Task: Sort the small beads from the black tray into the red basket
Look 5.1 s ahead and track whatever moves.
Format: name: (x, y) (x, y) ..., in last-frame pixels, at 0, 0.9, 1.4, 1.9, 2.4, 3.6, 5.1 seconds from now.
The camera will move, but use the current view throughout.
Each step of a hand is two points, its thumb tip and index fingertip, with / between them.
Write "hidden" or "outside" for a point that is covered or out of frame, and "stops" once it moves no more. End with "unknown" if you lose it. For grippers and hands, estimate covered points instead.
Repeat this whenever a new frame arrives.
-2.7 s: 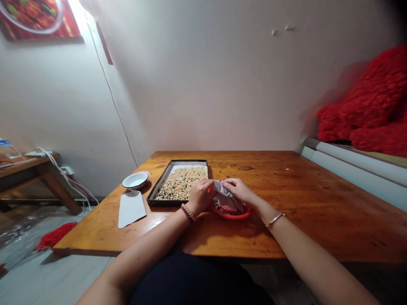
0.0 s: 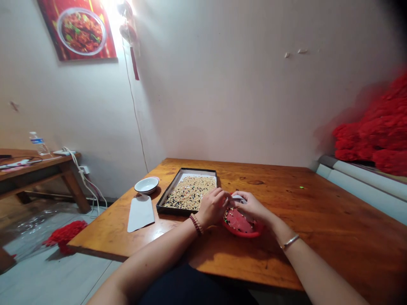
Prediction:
white cloth: (238, 200) (237, 200) (239, 201) (239, 201) (236, 200) (241, 197) (238, 209)
left hand: (229, 200)/(230, 201) (231, 200)/(229, 200) (233, 199)/(231, 201) (235, 201)/(233, 204) (233, 201)/(229, 205) (207, 200)/(206, 201) (230, 196)/(230, 197)
right hand: (229, 205)/(231, 203) (229, 203)/(231, 201) (232, 204)/(237, 203) (234, 203)/(235, 201) (230, 200)/(231, 202) (239, 189)/(239, 191) (235, 198)/(231, 188)

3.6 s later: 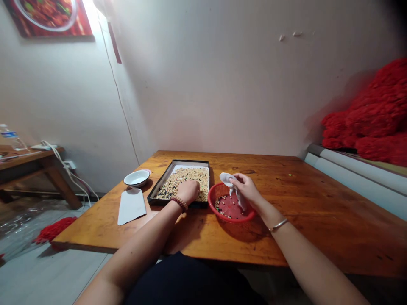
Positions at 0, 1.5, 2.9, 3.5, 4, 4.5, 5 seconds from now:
white cloth: (231, 186) (228, 197) (231, 201) (233, 193) (228, 196) (226, 198) (230, 202)
left hand: (199, 190)/(198, 191) (221, 185)/(221, 186) (221, 186)/(220, 189) (221, 186)/(221, 188) (218, 188)/(218, 189) (214, 189)/(213, 192) (221, 190)/(217, 193)
right hand: (229, 178)/(230, 180) (225, 186)/(222, 177) (224, 188)/(223, 186) (232, 180)/(233, 181) (227, 183)/(227, 191) (221, 187)/(217, 189) (222, 188)/(218, 190)

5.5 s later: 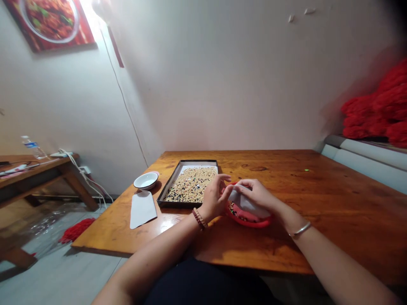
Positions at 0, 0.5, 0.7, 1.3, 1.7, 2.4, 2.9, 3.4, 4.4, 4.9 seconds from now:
white cloth: (243, 200) (246, 197) (246, 196) (245, 194) (241, 192) (240, 194) (244, 201) (244, 200) (245, 193) (244, 194)
left hand: (232, 186)/(232, 182) (238, 191)/(237, 191) (239, 192)/(238, 192) (241, 192)/(237, 193) (237, 188)/(234, 190) (235, 187)/(238, 186) (235, 186)/(233, 187) (234, 184)/(233, 193) (233, 183)/(234, 189) (234, 187)/(235, 189)
right hand: (234, 187)/(233, 191) (236, 194)/(241, 194) (238, 195)/(241, 192) (238, 195)/(241, 190) (238, 192)/(235, 188) (236, 190)/(234, 187) (234, 190)/(235, 192) (235, 187)/(237, 191) (238, 182)/(240, 188) (238, 183)/(240, 188)

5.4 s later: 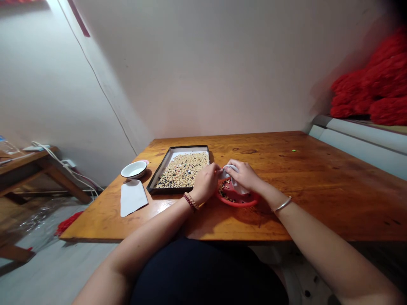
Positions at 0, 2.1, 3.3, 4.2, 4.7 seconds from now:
white cloth: (232, 178) (240, 172) (232, 180) stops
left hand: (220, 171)/(220, 173) (209, 170)/(209, 171) (222, 174)/(215, 175) (223, 171)/(225, 171) (222, 171)/(223, 171)
right hand: (225, 168)/(228, 172) (235, 160)/(233, 168) (220, 171)/(221, 172) stops

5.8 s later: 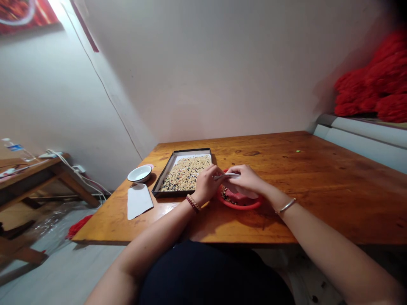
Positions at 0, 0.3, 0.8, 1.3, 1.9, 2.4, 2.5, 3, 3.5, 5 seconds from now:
left hand: (228, 174)/(223, 177) (227, 174)/(225, 176) (225, 172)/(226, 171) (226, 173)/(224, 174) (224, 173)/(224, 175) (224, 172)/(221, 169) (224, 172)/(222, 169) (225, 172)/(223, 170) (203, 175)/(199, 175) (220, 174)/(221, 176)
right hand: (229, 180)/(225, 179) (231, 177)/(228, 177) (232, 174)/(229, 173) (227, 172)/(226, 174) (226, 172)/(226, 176) (227, 172)/(225, 172) (227, 172)/(226, 173) (227, 172)/(227, 173) (229, 172)/(228, 173) (230, 165)/(230, 169)

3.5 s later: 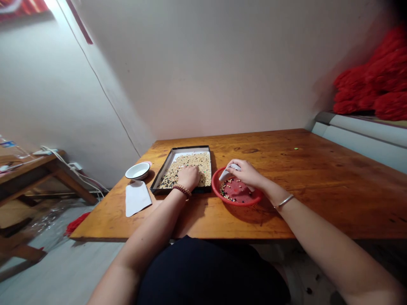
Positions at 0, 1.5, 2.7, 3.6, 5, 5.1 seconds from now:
white cloth: (228, 170) (235, 171) (239, 174) (238, 178) (230, 172) (230, 171)
left hand: (201, 173)/(197, 173) (219, 172)/(219, 173) (226, 176)/(228, 174) (225, 174)/(220, 171) (224, 173)/(221, 165) (225, 175)/(222, 165)
right hand: (227, 169)/(227, 170) (229, 163)/(228, 166) (231, 159)/(232, 165) (226, 165)/(228, 171) (224, 173)/(223, 171) (224, 174)/(224, 172)

